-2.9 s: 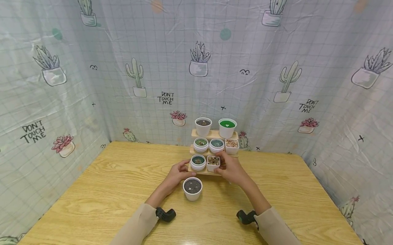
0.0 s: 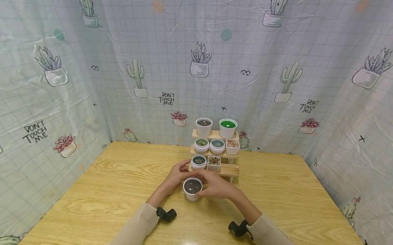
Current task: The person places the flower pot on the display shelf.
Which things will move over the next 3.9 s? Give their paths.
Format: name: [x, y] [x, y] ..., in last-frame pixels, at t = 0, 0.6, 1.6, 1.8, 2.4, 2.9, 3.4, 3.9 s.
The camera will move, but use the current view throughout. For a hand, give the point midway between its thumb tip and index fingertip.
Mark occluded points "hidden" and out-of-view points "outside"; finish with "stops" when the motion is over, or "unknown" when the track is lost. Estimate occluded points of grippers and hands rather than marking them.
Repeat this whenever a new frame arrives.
round white flower pot with dark gray soil: [193, 189] [194, 190] [194, 193] [194, 193] [194, 193] [195, 191] [198, 187] [204, 181]
right hand: [190, 186] [190, 187] [188, 194] [189, 195] [190, 195] [190, 193] [193, 188] [199, 182]

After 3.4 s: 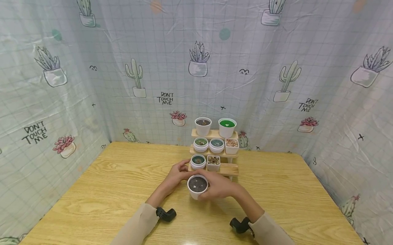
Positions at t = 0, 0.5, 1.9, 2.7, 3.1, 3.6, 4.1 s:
round white flower pot with dark gray soil: [198, 186] [204, 181] [225, 168] [233, 162] stops
right hand: [193, 187] [198, 182] [219, 168] [227, 162] stops

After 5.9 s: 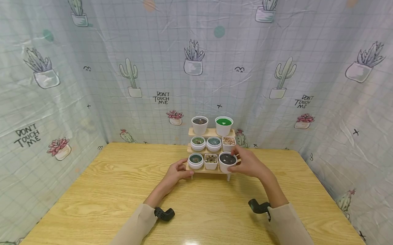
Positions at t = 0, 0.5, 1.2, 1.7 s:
right hand: [229, 163] [230, 164] [237, 163] [245, 160]

